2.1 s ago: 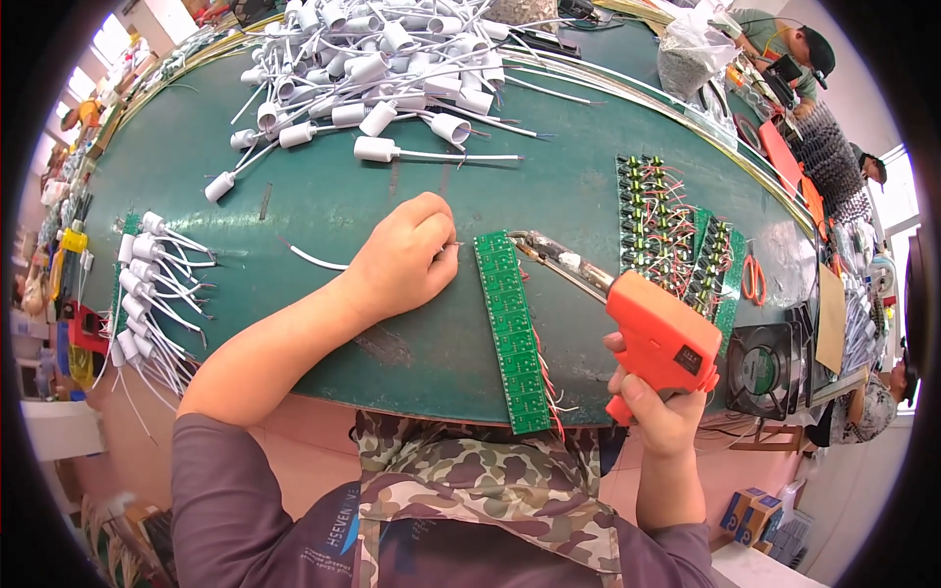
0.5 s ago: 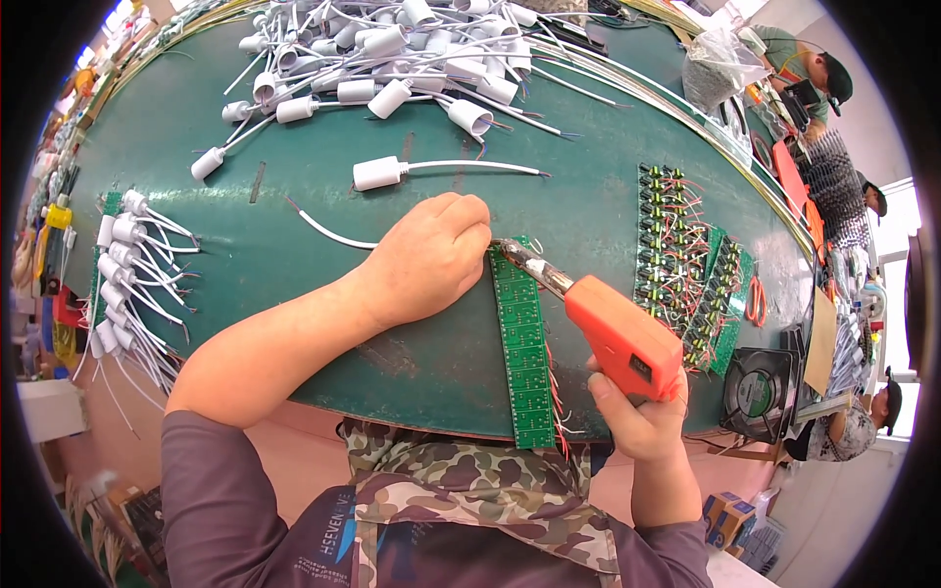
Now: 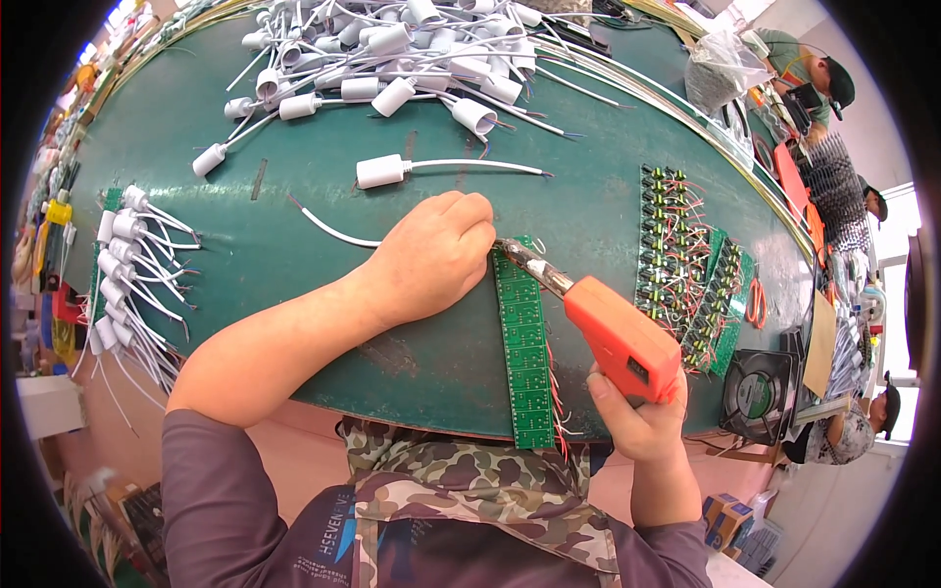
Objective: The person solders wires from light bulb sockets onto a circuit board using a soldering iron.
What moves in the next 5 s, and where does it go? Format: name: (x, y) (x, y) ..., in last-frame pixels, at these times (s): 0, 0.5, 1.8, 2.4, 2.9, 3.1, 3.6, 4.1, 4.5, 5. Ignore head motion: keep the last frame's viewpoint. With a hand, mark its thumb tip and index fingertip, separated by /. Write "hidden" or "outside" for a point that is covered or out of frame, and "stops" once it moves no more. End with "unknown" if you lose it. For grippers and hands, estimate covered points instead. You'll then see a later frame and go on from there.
orange soldering gun: (612, 329) (641, 337) (629, 331) (613, 325) (650, 332) (651, 335) (662, 352) (682, 360) (662, 349) (617, 358)
white bulb socket with cable: (370, 244) (367, 247) (365, 253) (367, 251) (365, 251) (367, 251) (469, 241) stops
white bulb socket with cable: (384, 171) (384, 171) (384, 171) (384, 171) (384, 171) (384, 171) (384, 171) (183, 70) (445, 308) (429, 229)
left hand: (473, 253)/(482, 241) (474, 253)/(480, 242) (478, 254)/(481, 245) (481, 255)/(482, 245) (481, 254)/(485, 244) (480, 252)/(483, 244) (463, 233)/(471, 190) (199, 85)/(167, 47) (454, 314)/(464, 284) (441, 244)/(442, 216)
right hand: (589, 380)/(611, 331) (610, 396)/(633, 340) (606, 386)/(622, 338) (596, 377)/(610, 336) (615, 391)/(637, 340) (617, 394)/(640, 341) (627, 404)/(652, 354) (640, 411)/(666, 366) (625, 403)/(628, 347) (604, 402)/(599, 345)

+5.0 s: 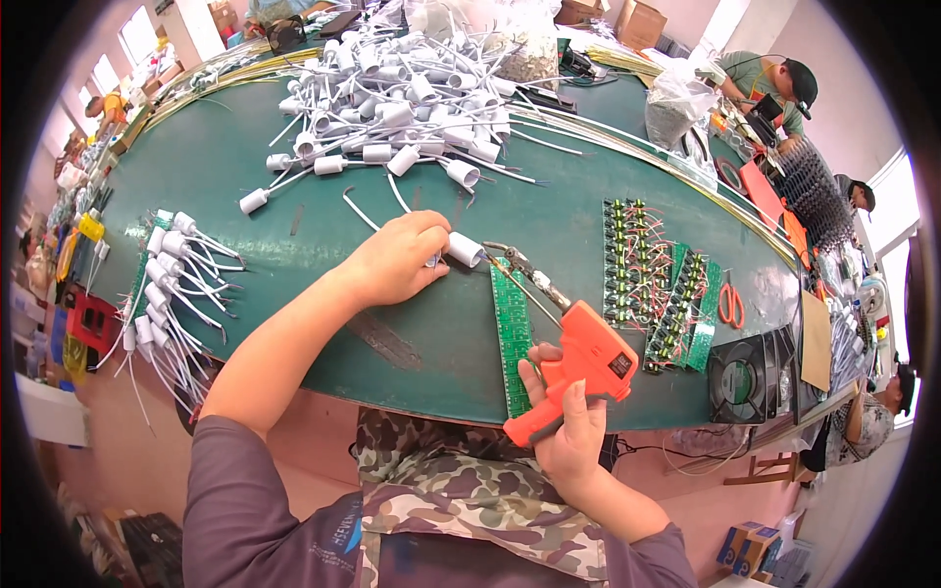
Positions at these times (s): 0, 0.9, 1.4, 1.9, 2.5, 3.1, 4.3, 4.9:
orange soldering gun: (588, 347) (597, 365) (625, 318) (620, 326) (566, 346) (568, 351) (600, 334) (608, 341)
white bulb socket with cable: (432, 259) (524, 375) (521, 376) (524, 375) (443, 333) (493, 371) (380, 285) (382, 281)
left hand: (442, 272)/(442, 250) (535, 406)/(543, 356) (522, 402)/(538, 369) (536, 397)/(544, 361) (521, 389)/(525, 379) (522, 379)/(526, 371) (472, 287)/(467, 280) (475, 288)/(475, 277)
right hand: (579, 383)/(573, 341) (545, 397)/(615, 340) (569, 376)/(585, 341) (562, 380)/(578, 350) (536, 396)/(560, 357) (538, 384)/(576, 346) (557, 377)/(555, 352) (567, 388)/(566, 361)

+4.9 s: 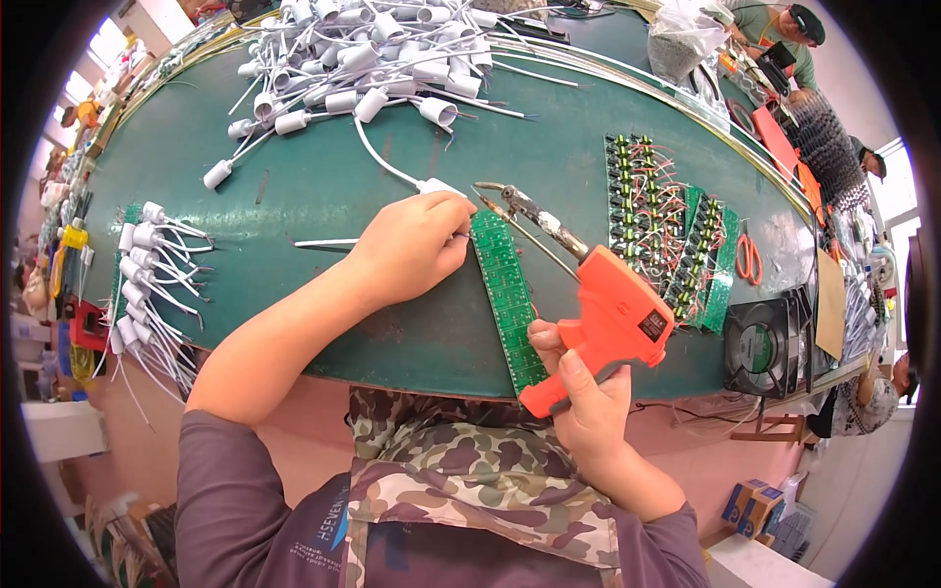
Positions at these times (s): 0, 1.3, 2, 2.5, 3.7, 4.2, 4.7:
orange soldering gun: (615, 301) (599, 307) (593, 311) (627, 311) (624, 313) (604, 312) (595, 311)
white bulb socket with cable: (350, 243) (369, 246) (370, 246) stops
right hand: (566, 357)/(565, 324) (584, 364)/(595, 327) (580, 369)/(593, 324) (603, 375)/(620, 320) (595, 379)/(617, 315) (585, 370)/(599, 331) (579, 370)/(596, 319)

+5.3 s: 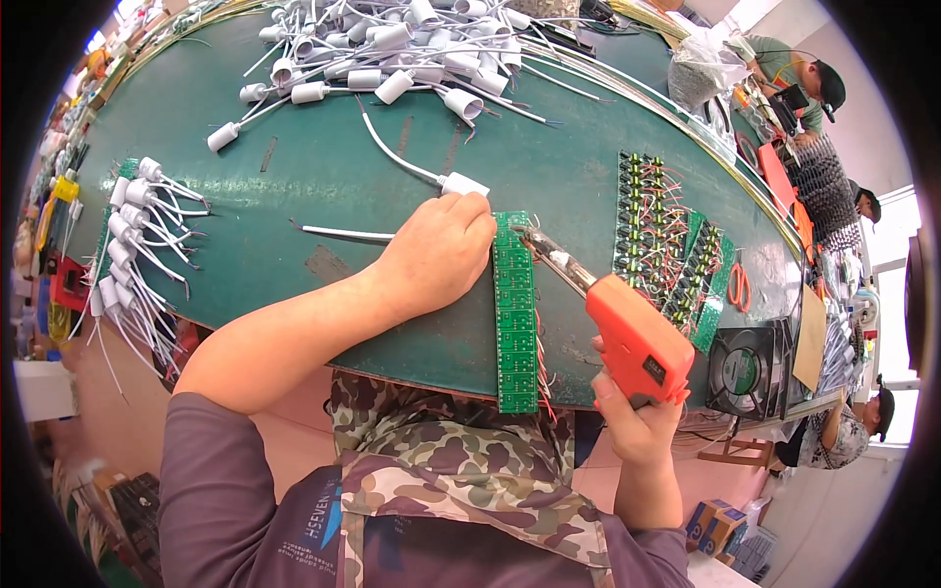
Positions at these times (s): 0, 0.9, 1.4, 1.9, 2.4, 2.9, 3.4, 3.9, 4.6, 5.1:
orange soldering gun: (629, 328) (634, 344) (646, 353) (684, 358) (682, 347) (687, 357) (652, 291) (574, 310) (603, 289) (621, 288)
white bulb socket with cable: (382, 237) (377, 238) (451, 233) (528, 193) (506, 200) stops
white bulb socket with cable: (394, 87) (394, 87) (394, 87) (394, 87) (398, 88) outside (524, 337) (523, 351) (520, 334) (520, 338)
left hand: (482, 243)/(482, 234) (479, 242)/(476, 234) (428, 255)/(446, 222) (507, 216)/(530, 218) (394, 104)/(382, 84) unknown
right hand: (596, 381)/(618, 345) (596, 394)/(622, 355) (610, 403)/(642, 359) (642, 400)/(669, 359) (644, 390)/(665, 352) (646, 397)/(671, 355) (587, 354)/(613, 302) (553, 346)/(617, 303) (554, 349)/(592, 303) (552, 354)/(597, 299)

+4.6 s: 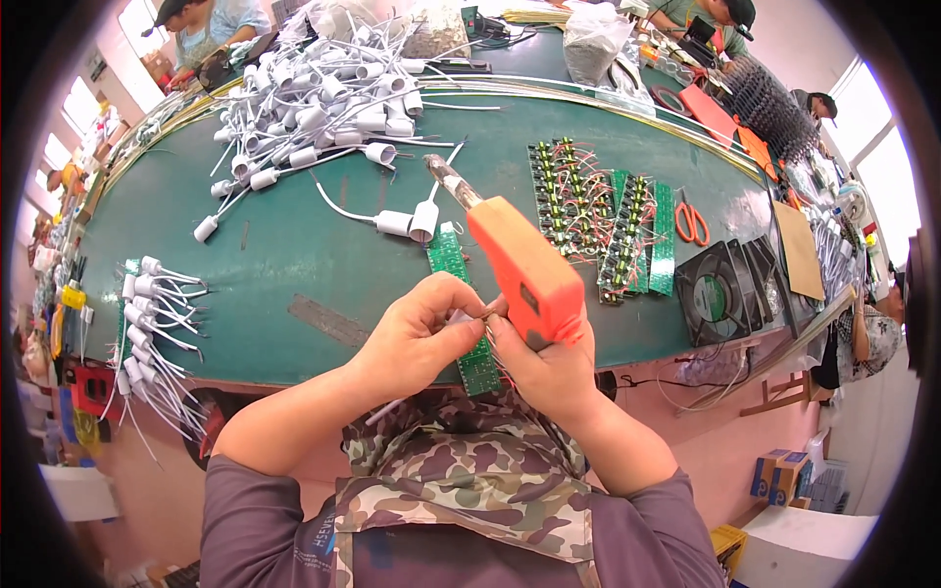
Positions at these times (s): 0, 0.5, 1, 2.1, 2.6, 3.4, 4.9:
orange soldering gun: (519, 262) (533, 255) (528, 257) (600, 351) (601, 344) (595, 343) (577, 309)
white bulb socket with cable: (457, 320) (453, 322) hidden (402, 289) (383, 270) (380, 257) (333, 296)
left hand: (476, 331)/(475, 320) (471, 334)/(465, 321) (472, 334)/(472, 328) (422, 262)/(427, 260) (408, 250)/(407, 250) (409, 263)/(406, 259) (420, 274)/(422, 265)
right hand: (493, 327)/(514, 277) (488, 330)/(516, 272) (486, 329)/(513, 272) (558, 387)/(562, 377) (562, 379)/(566, 369) (557, 382)/(561, 370) (558, 362)/(557, 322)

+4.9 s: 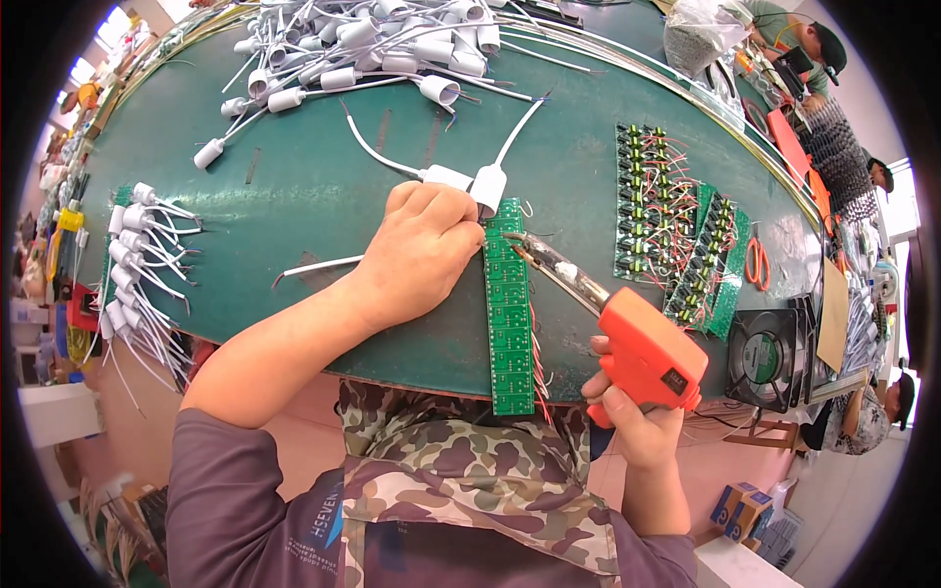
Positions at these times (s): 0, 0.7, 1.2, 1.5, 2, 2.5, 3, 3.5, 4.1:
orange soldering gun: (641, 340) (617, 340) (610, 340) (605, 341) (622, 345) (623, 352) (621, 355) (610, 346) (606, 345)
white bulb socket with cable: (353, 260) (358, 247) (361, 246) (362, 245) (362, 244) (360, 245) (359, 239) (370, 241) (371, 241)
right hand: (605, 394)/(615, 346) (584, 393)/(598, 351) (580, 392)/(594, 352) (578, 394)/(597, 344) (587, 397)/(606, 360) (588, 401)/(609, 364) (588, 402)/(611, 362) (579, 395)/(600, 354) (577, 397)/(600, 346)

